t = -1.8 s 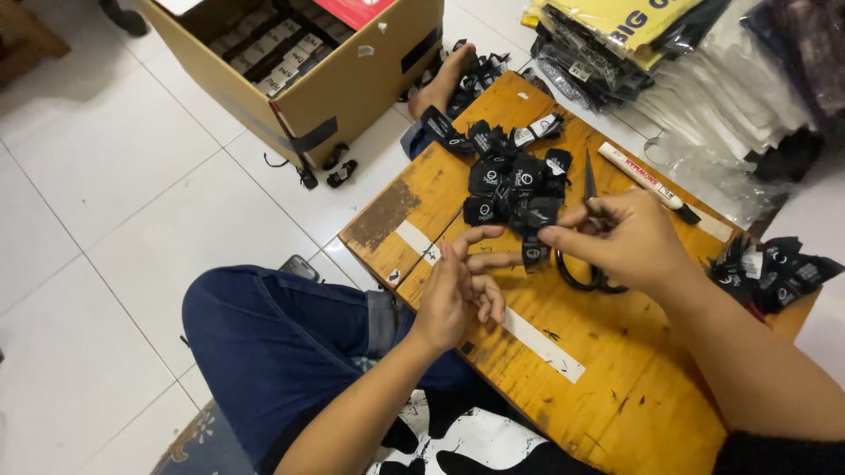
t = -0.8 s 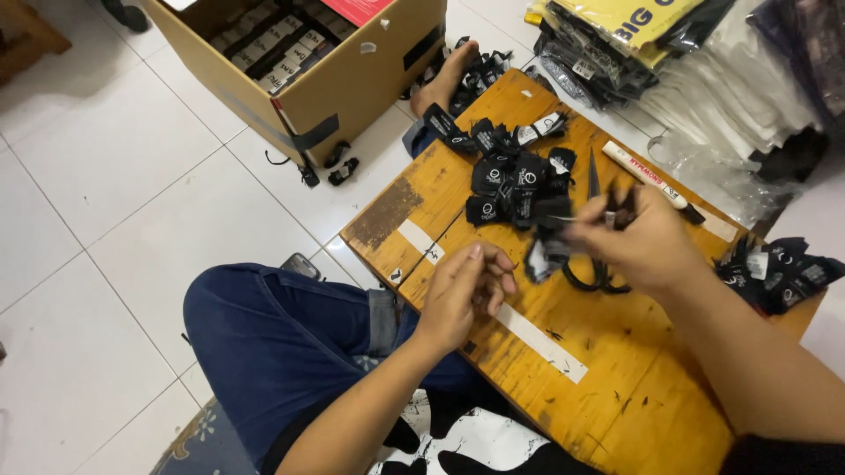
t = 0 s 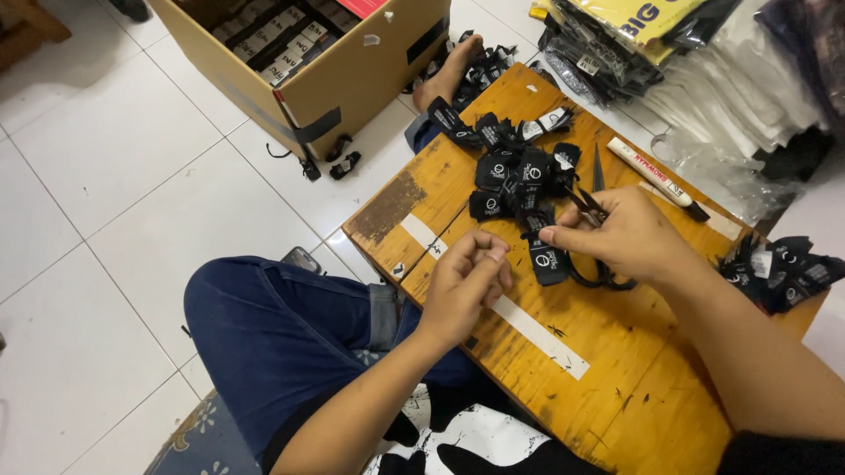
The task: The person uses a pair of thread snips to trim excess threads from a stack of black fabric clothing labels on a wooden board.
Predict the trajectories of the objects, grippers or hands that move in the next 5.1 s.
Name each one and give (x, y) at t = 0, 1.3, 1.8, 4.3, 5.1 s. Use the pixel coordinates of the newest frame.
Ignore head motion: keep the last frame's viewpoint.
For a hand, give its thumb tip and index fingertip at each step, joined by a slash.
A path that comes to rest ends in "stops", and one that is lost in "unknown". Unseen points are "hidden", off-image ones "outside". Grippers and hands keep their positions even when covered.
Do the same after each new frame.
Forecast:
small black thread snips: (590, 210) (596, 194) (606, 184) (465, 296) (497, 260)
stack of black fabric labels: (547, 251) (550, 235) (556, 223) (449, 338) (465, 298)
left hand: (499, 249)/(507, 250) (528, 277)/(533, 274) (469, 266)/(500, 264) (170, 363)/(168, 343) (380, 184)/(388, 182)
right hand: (550, 237)/(559, 229) (555, 214)/(563, 221) (560, 203)/(569, 210) (437, 331)/(442, 329) (461, 293)/(489, 297)

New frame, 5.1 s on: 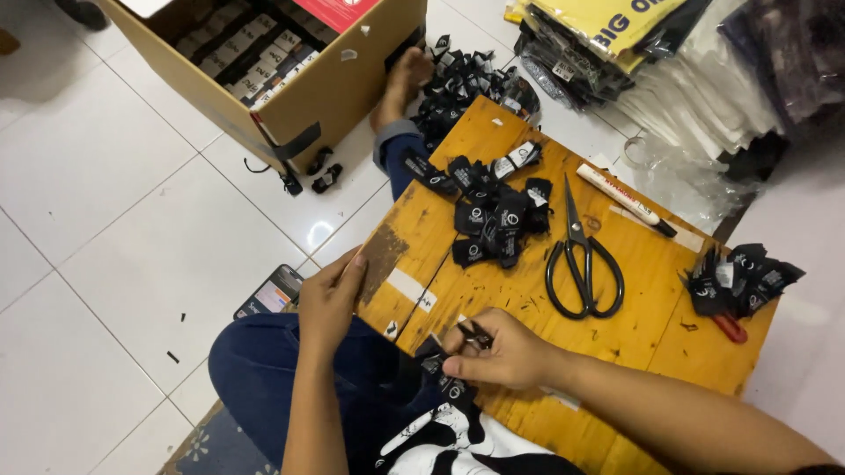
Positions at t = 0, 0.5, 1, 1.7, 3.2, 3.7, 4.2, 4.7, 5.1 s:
small black thread snips: (474, 334) (533, 302) (515, 298) (517, 294) (532, 277) (530, 275) (530, 283) (529, 277) (527, 275)
stack of black fabric labels: (446, 375) (483, 315) (469, 309) (472, 307) (458, 296) (460, 288) (459, 293) (461, 301) (467, 307)
left hand: (360, 258)/(368, 248) (390, 273)/(393, 254) (469, 291)/(485, 278) (464, 283)/(475, 250) (478, 288)/(490, 289) (482, 282)/(486, 288) (475, 288)/(483, 291) (453, 279)/(455, 257) (485, 294)/(487, 296)
right hand: (443, 370)/(468, 371) (496, 313)/(499, 314) (481, 304)/(494, 328) (486, 302)/(470, 301) (477, 293)/(479, 276) (483, 275)/(479, 270) (483, 299)/(487, 279) (489, 285)/(485, 282) (490, 288)/(487, 290)

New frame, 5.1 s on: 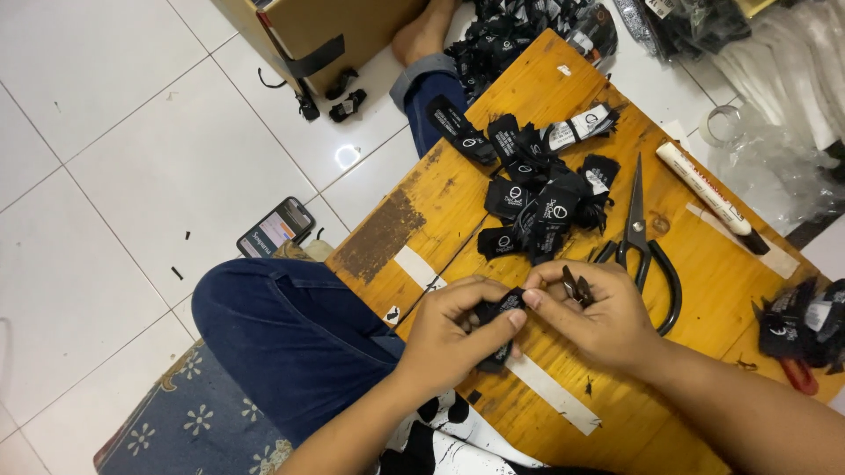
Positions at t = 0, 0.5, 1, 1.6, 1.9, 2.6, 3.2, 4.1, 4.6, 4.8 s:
small black thread snips: (577, 288) (541, 288) (533, 290) (532, 290) (532, 290) (535, 287) (534, 296) (532, 292) (533, 294) (545, 283)
left hand: (523, 314)/(525, 314) (504, 291)/(515, 305) (501, 286)/(509, 308) (502, 289)/(512, 305) (502, 289)/(513, 305) (509, 294)/(516, 312) (517, 299)/(523, 320) (516, 297)/(522, 322) (518, 297)/(525, 323) (517, 299)/(526, 314)
right hand: (526, 297)/(522, 298) (549, 272)/(537, 316) (532, 263)/(550, 319) (531, 266)/(558, 319) (530, 265)/(563, 317) (533, 267)/(567, 319) (531, 270)/(567, 316) (531, 270)/(563, 320) (529, 270)/(559, 324) (551, 261)/(551, 316)

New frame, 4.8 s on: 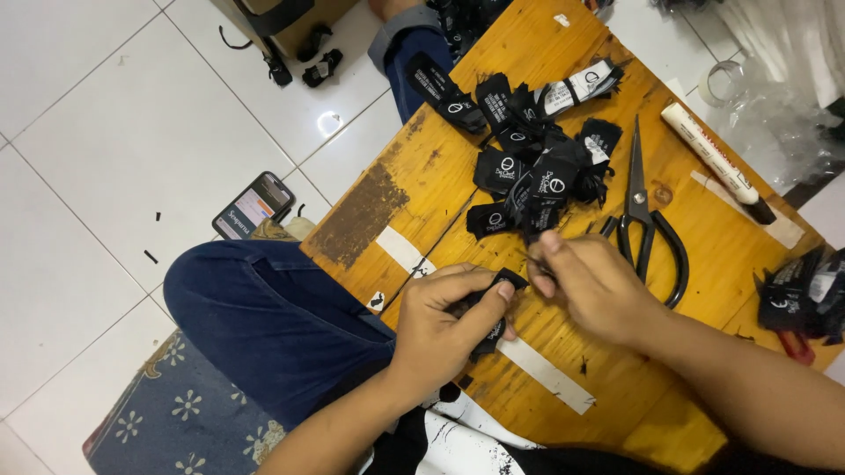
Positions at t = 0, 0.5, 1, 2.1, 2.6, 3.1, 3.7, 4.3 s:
small black thread snips: (541, 265) (580, 283) (566, 313) (571, 269) (576, 307) (571, 285) (605, 246) (609, 276)
left hand: (512, 288)/(521, 304) (475, 300)/(502, 258) (473, 281)/(479, 230) (478, 280)/(488, 237) (461, 279)/(482, 257) (468, 282)/(486, 280) (460, 277)/(474, 275) (475, 283)/(478, 265)
right hand: (547, 241)/(547, 300) (524, 310)/(519, 299) (511, 336)/(513, 337) (516, 297)/(518, 288) (517, 342)/(513, 328) (510, 304)/(503, 284) (556, 254)/(550, 276) (553, 297)/(540, 255)

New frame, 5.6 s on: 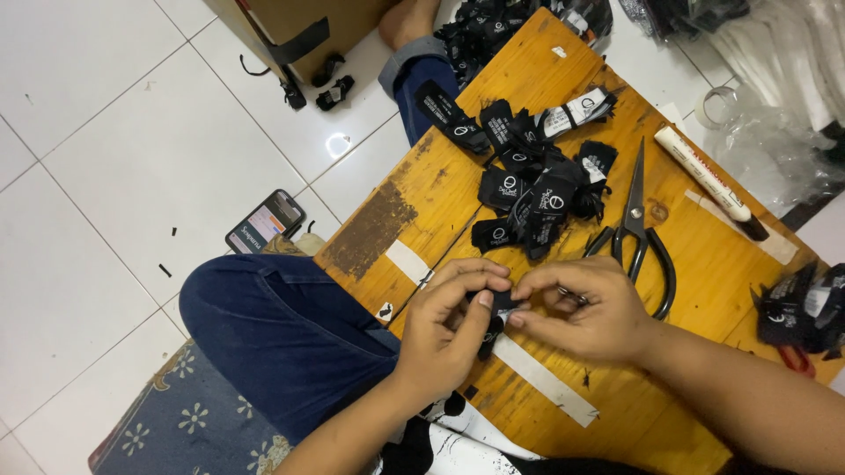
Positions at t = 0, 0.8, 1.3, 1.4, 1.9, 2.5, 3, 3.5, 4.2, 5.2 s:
small black thread snips: (572, 297) (566, 282) (567, 289) (569, 287) (576, 288) (574, 291) (561, 282) (514, 284) stops
stack of black fabric labels: (494, 314) (494, 312) (494, 318) (497, 315) (500, 320) (497, 309) (476, 309) (468, 303) stops
left hand: (489, 294)/(509, 285) (499, 306)/(510, 283) (504, 303)/(508, 292) (505, 309)/(506, 292) (501, 298)/(501, 310) (502, 300)/(506, 310) (502, 294)/(503, 302) (493, 288)/(493, 286) stops
right hand: (506, 321)/(513, 299) (516, 300)/(516, 297) (516, 302)/(515, 301) (517, 299)/(517, 296) (525, 301)/(524, 297) (523, 303)/(527, 300) (594, 274)/(530, 296) (526, 269)/(520, 310) (523, 268)/(525, 313) (523, 268)/(527, 315)

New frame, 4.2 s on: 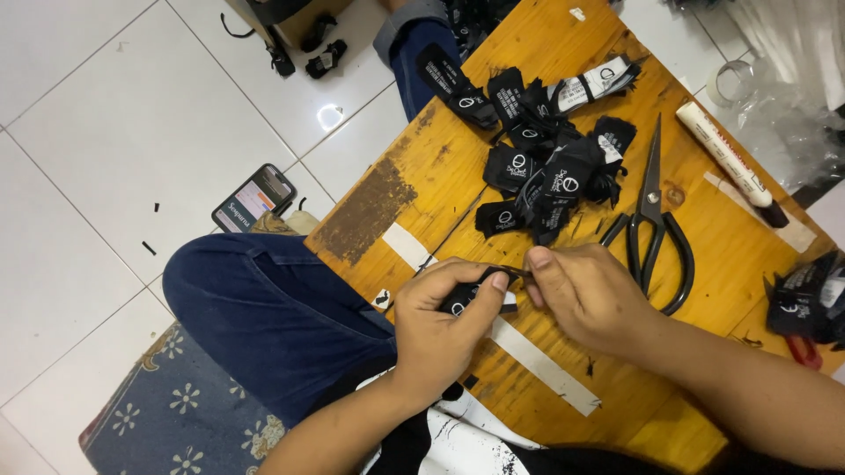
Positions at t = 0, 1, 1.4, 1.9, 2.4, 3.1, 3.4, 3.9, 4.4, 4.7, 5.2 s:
small black thread snips: (522, 273) (521, 272) (522, 271) (521, 273) (521, 271) (521, 271) (523, 274) (524, 277) (525, 277) (526, 278) (581, 278)
left hand: (503, 277)/(502, 276) (505, 279)/(502, 280) (503, 279)/(501, 281) (497, 275)/(494, 277) (497, 278)/(493, 275) (499, 278)/(496, 275) (511, 279)/(510, 283) (515, 281)/(514, 288) (516, 282)/(515, 289) (518, 281)/(518, 289) (509, 288)/(522, 275)
right hand: (533, 257)/(532, 304) (534, 257)/(535, 305) (536, 254)/(537, 307) (534, 256)/(534, 308) (533, 253)/(539, 310) (535, 254)/(539, 310) (535, 258)/(535, 307) (532, 261)/(539, 309) (532, 260)/(535, 307) (532, 259)/(541, 309) (516, 294)/(525, 261)

